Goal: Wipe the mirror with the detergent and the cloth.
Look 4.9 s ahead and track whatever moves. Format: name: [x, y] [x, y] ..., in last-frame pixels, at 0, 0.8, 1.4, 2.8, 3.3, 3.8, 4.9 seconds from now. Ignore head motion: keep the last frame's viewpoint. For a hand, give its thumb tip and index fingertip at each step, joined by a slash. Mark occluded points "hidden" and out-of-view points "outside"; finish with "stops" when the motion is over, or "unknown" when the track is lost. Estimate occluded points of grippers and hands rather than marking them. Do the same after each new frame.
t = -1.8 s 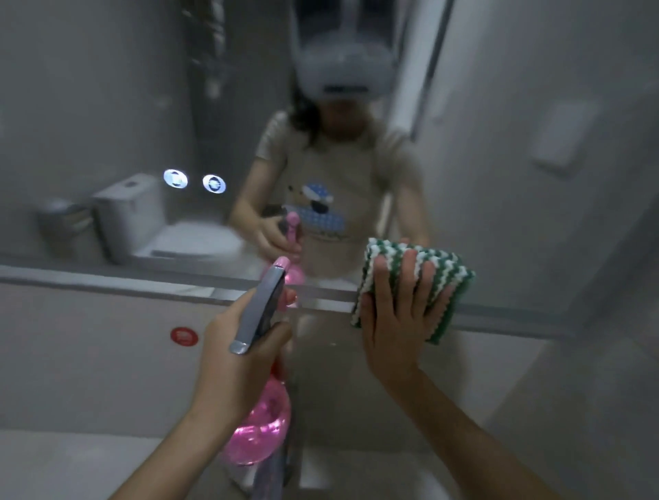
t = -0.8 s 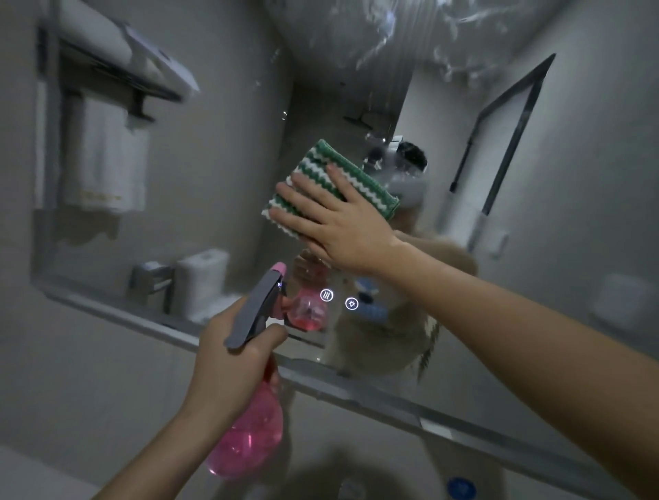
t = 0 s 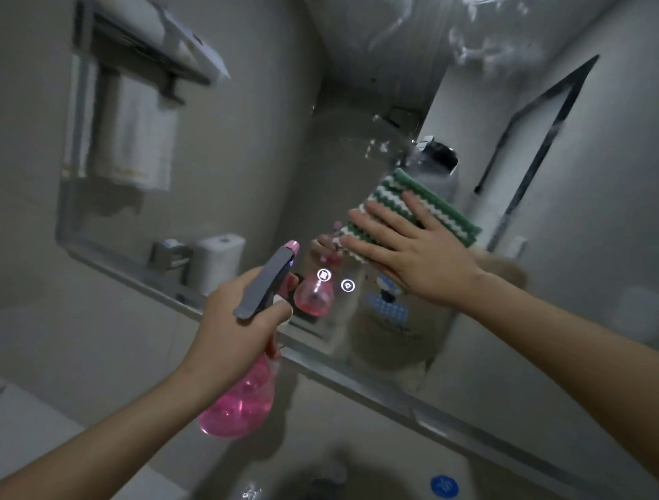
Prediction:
pink spray bottle: [249, 373] [235, 378] [210, 324] [204, 292] [226, 311] [250, 332] [293, 324]
green and white striped cloth: [406, 229] [412, 243] [346, 214] [323, 194] [338, 209] [424, 252] [459, 192]
left hand: [287, 304]/[286, 293] [287, 306]/[283, 303] [248, 257]/[234, 242] [240, 233]/[246, 226] unknown
right hand: [373, 249]/[348, 225] [383, 267]/[353, 242] [318, 240]/[296, 215] [295, 224]/[274, 204] [315, 242]/[293, 221] [400, 284]/[366, 262] [430, 223]/[400, 193]

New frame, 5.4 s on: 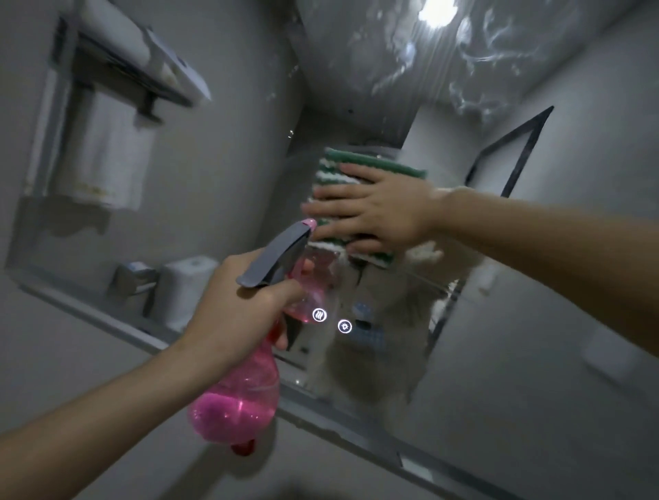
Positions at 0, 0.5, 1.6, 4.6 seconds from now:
pink spray bottle: [247, 369] [211, 369] [132, 371] [232, 431]
green and white striped cloth: [362, 205] [334, 184] [271, 157] [311, 197]
left hand: [298, 294]/[300, 285] [274, 281]/[251, 257] [201, 294]/[214, 283] [297, 361]/[295, 328]
right hand: [342, 247]/[316, 228] [308, 218]/[279, 188] [244, 190]/[209, 161] [288, 232]/[252, 197]

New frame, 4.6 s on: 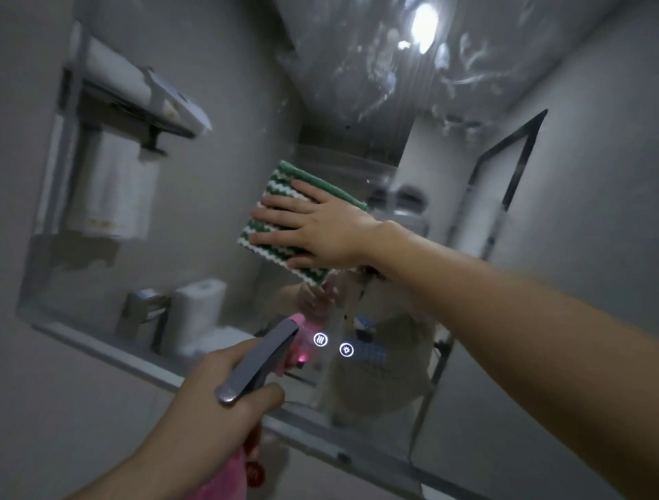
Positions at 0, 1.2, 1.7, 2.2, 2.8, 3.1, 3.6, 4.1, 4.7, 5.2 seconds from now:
pink spray bottle: [228, 468] [224, 388] [331, 437] [215, 415] [273, 442] [302, 458] [200, 427] [303, 470] [256, 434] [192, 397]
green and white striped cloth: [303, 222] [294, 207] [437, 263] [284, 221] [380, 241] [430, 257] [271, 206] [396, 239] [342, 207] [278, 186]
left hand: [289, 392]/[290, 355] [282, 303]/[273, 280] [399, 336]/[408, 335] [273, 326]/[256, 323] [342, 349]/[327, 326] [375, 345]/[379, 331] [255, 342]/[253, 321] [379, 373]/[354, 346] [329, 338]/[316, 328] [261, 303]/[250, 282]
right hand: [282, 258]/[246, 226] [275, 239]/[239, 206] [407, 298]/[376, 258] [269, 257]/[228, 228] [363, 278]/[332, 246] [404, 293]/[373, 256] [252, 242]/[216, 210] [374, 276]/[341, 240] [315, 242]/[283, 201] [258, 215]/[224, 180]

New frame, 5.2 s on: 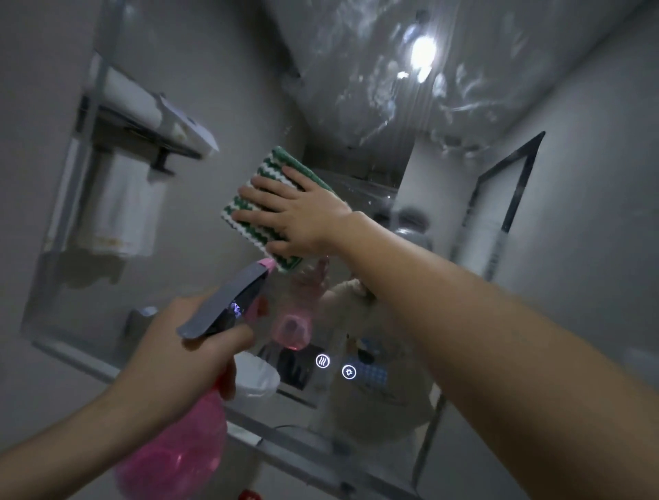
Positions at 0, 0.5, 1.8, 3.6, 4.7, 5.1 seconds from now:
pink spray bottle: [193, 422] [386, 383] outside outside outside outside
green and white striped cloth: [282, 208] [569, 225] [466, 349] [253, 373] [395, 379] [253, 369]
left hand: [264, 325]/[253, 304] [478, 301]/[424, 279] [426, 435]/[424, 421] [226, 469]/[223, 460] [294, 492]/[297, 475] unknown
right hand: [263, 237]/[230, 203] [540, 244]/[518, 198] [424, 348]/[440, 306] [229, 392]/[213, 352] [355, 378]/[374, 338] [224, 374]/[225, 337]

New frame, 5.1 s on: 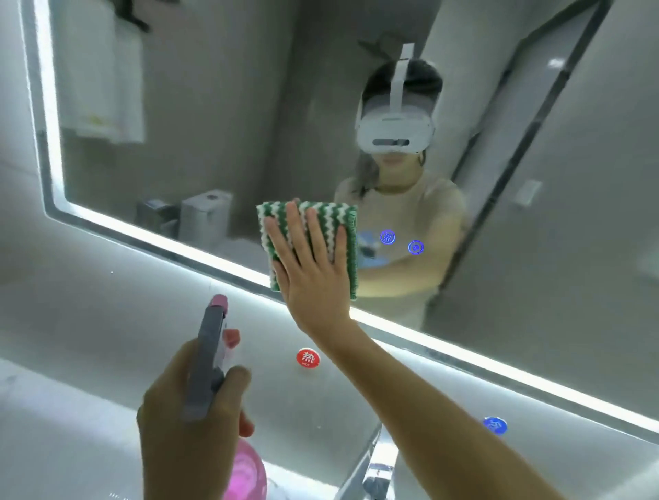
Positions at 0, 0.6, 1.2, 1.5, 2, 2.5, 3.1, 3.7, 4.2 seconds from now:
pink spray bottle: [357, 446] [325, 461] [328, 444] [253, 448] [279, 470] [438, 473] [271, 393] [198, 283] [413, 206]
green and white striped cloth: [310, 248] [460, 267] [440, 268] [289, 242] [350, 300] [578, 367] [327, 291] [322, 163] [590, 155]
right hand: [280, 254]/[278, 216] [423, 273]/[425, 237] [395, 267]/[410, 228] [266, 254]/[253, 218] [331, 314]/[314, 282] [528, 368]/[544, 337] [309, 309]/[285, 275] [308, 185]/[280, 167] [547, 167]/[527, 127]

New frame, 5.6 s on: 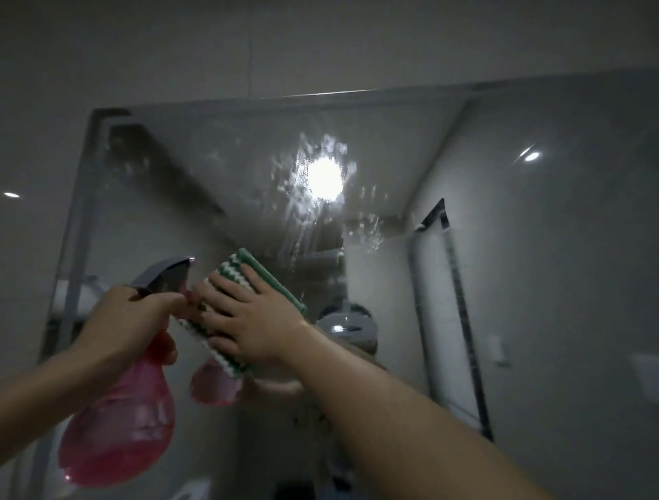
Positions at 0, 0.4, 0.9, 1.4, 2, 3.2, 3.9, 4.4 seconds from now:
pink spray bottle: [132, 392] [263, 318] [356, 340] [151, 361] [144, 391] [16, 481] [237, 416] outside
green and white striped cloth: [241, 311] [391, 241] [519, 249] [354, 240] [269, 285] [214, 336] [396, 266] [275, 351]
left hand: [191, 310]/[183, 314] [303, 243]/[301, 234] [381, 264]/[373, 256] [188, 285]/[197, 278] [183, 307]/[191, 298] [91, 371]/[107, 358] [267, 334]/[276, 326] [157, 423]/[166, 419]
right hand: [212, 336]/[194, 308] [370, 257]/[350, 236] [482, 254]/[467, 220] [318, 230]/[325, 192] [244, 304]/[241, 285] [174, 350]/[186, 311] [364, 268]/[360, 230] [232, 361]/[238, 316]

